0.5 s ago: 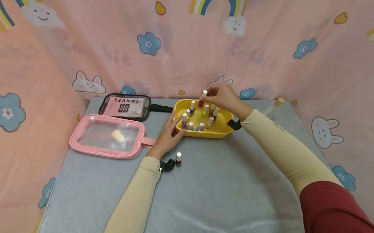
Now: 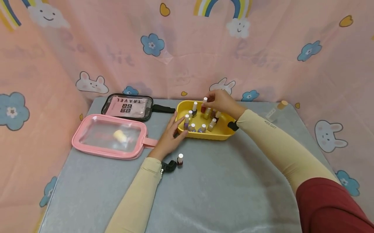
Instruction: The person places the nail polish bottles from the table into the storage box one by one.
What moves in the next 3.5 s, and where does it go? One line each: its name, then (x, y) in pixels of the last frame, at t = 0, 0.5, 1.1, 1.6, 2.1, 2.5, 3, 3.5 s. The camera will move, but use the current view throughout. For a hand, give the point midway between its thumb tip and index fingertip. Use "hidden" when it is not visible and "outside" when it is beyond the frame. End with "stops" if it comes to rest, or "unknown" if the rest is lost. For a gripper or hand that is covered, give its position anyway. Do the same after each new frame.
dark maroon nail polish bottle with white cap: (180, 161) (180, 161) (180, 161) (180, 160) (205, 110) (203, 97) (201, 108) (200, 110)
right hand: (208, 106) (208, 107) (204, 104) (183, 156) (206, 108) (207, 93) (205, 104) (203, 106)

